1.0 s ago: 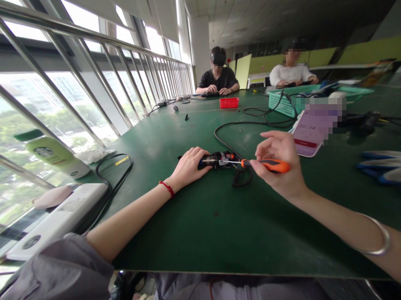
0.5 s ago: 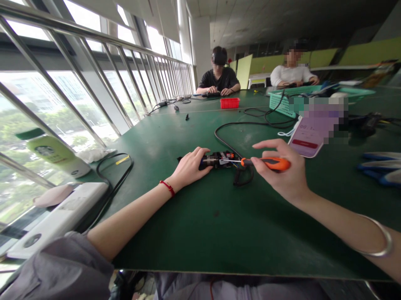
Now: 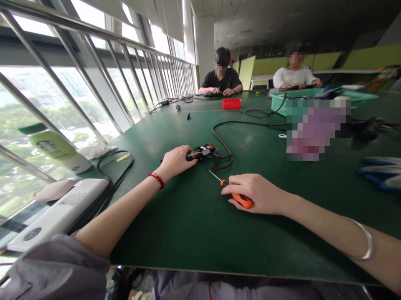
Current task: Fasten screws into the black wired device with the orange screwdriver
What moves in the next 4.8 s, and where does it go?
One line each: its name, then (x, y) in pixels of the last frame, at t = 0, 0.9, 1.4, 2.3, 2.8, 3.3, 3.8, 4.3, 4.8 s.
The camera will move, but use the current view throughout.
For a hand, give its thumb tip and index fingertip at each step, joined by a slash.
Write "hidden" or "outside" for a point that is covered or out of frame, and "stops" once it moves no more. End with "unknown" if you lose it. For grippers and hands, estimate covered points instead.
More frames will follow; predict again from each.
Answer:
orange screwdriver: (234, 193) (234, 190) (235, 183) (246, 161) (244, 164) stops
black wired device: (192, 155) (140, 149) (137, 143) (216, 164) stops
left hand: (196, 160)/(191, 156) (144, 150)/(139, 141) (141, 144)/(136, 139) (168, 145)/(172, 141) (159, 149)/(163, 151) (151, 149)/(152, 149) (157, 149)/(158, 151) (153, 148)/(153, 148) (152, 150)/(154, 150)
right hand: (233, 201)/(225, 196) (231, 200)/(223, 194) (232, 191)/(227, 186) (241, 171)/(236, 159) (240, 173)/(234, 162) stops

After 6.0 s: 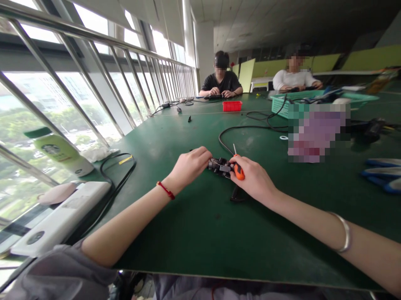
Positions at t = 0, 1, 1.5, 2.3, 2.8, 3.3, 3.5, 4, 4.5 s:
orange screwdriver: (237, 167) (236, 169) (239, 165) (242, 163) (242, 164) (250, 159) (263, 163) (271, 154) (268, 154)
left hand: (207, 158)/(207, 159) (222, 167)/(220, 167) (216, 166)/(219, 166) (220, 169)/(223, 170) (224, 172)/(225, 171) (224, 175)/(228, 171) (218, 173)/(226, 160) (223, 174)/(214, 159) (224, 174)/(216, 163)
right hand: (234, 174)/(231, 166) (231, 177)/(226, 169) (237, 173)/(230, 164) (238, 174)/(233, 164) (237, 173)/(233, 164) (242, 164)/(238, 155) (254, 158)/(248, 161) (269, 150)/(272, 151) (267, 150)/(271, 150)

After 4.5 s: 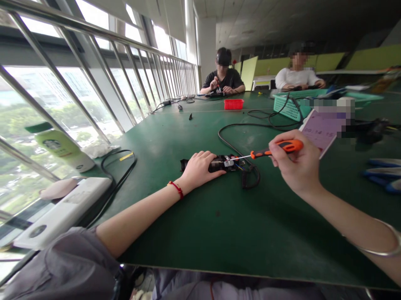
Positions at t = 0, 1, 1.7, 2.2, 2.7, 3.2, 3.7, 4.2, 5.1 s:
orange screwdriver: (269, 152) (238, 138) (238, 138) (237, 139) (237, 141) (237, 140) (239, 143) (238, 141) (237, 140)
left hand: (225, 172)/(216, 161) (217, 171)/(212, 160) stops
right hand: (269, 148)/(272, 148) (233, 135)/(230, 129) (234, 141)/(235, 124) (230, 130)/(242, 132) (236, 144)/(236, 127) (235, 135)/(241, 137) (231, 136)/(238, 141) (233, 135)/(235, 129) (232, 140)/(235, 132)

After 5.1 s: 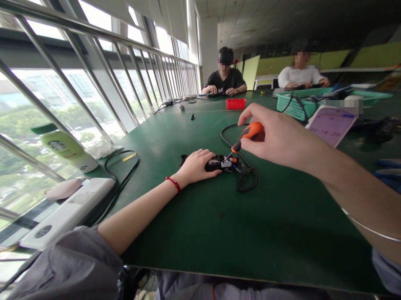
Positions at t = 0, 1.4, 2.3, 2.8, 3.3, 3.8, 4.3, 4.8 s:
orange screwdriver: (242, 141) (246, 140) (242, 138) (246, 147) (262, 169) (274, 165) (270, 159) (268, 162)
right hand: (238, 141)/(241, 132) (238, 127)/(241, 133) (238, 137)/(237, 130) (240, 141)/(242, 139) (255, 169)/(260, 172) (269, 158)/(272, 168) (267, 153)/(270, 148) (261, 159)/(265, 151)

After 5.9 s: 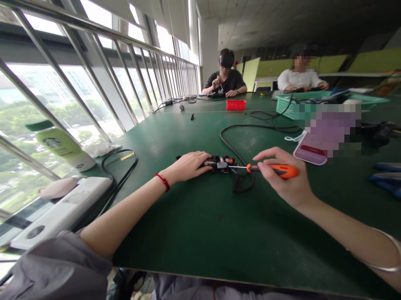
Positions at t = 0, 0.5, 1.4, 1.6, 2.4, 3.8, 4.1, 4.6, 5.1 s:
orange screwdriver: (266, 169) (236, 189) (235, 187) (242, 170) (247, 167) (245, 168) (244, 168) (244, 169) (241, 171)
black wired device: (208, 163) (163, 156) (144, 146) (163, 138) (215, 156) (215, 158) stops
left hand: (212, 167)/(212, 160) (172, 163)/(164, 163) (155, 149)/(145, 141) (172, 138)/(172, 132) (208, 160)/(213, 148) (174, 160)/(174, 160) (159, 160)/(160, 162) (161, 163)/(163, 164) (163, 159)/(163, 161)
right hand: (258, 165)/(257, 165) (236, 199)/(225, 193) (235, 197)/(224, 192) (241, 180)/(231, 173) (246, 175)/(239, 165) (244, 178)/(237, 168) (244, 178)/(236, 169) (243, 179)/(236, 169) (241, 182)/(234, 172)

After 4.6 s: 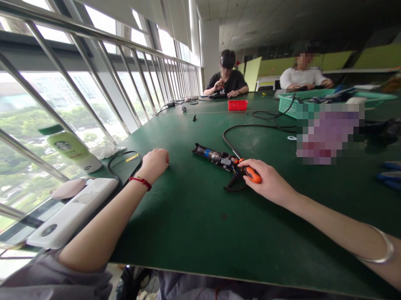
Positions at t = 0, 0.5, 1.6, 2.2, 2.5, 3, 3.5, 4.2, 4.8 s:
orange screwdriver: (247, 169) (244, 171) (242, 179) (241, 179) (242, 180) (241, 179) (248, 172) (274, 159) (273, 159)
black wired device: (218, 158) (217, 161) (216, 163) (216, 164) (215, 164) (214, 163) (215, 163) (211, 168) (212, 167)
left hand: (165, 164)/(167, 165) (167, 160)/(167, 162) (215, 163)/(213, 160) (214, 165)/(214, 165) (214, 166)/(216, 166) (219, 172)/(222, 173) (217, 170)/(226, 165) (216, 172)/(209, 166) (218, 172)/(212, 166)
right hand: (246, 179)/(239, 169) (244, 182)/(236, 172) (240, 189)/(234, 180) (240, 191)/(233, 180) (240, 191)/(233, 180) (240, 190)/(232, 179) (244, 177)/(245, 170) (269, 154)/(272, 157) (268, 155)/(274, 157)

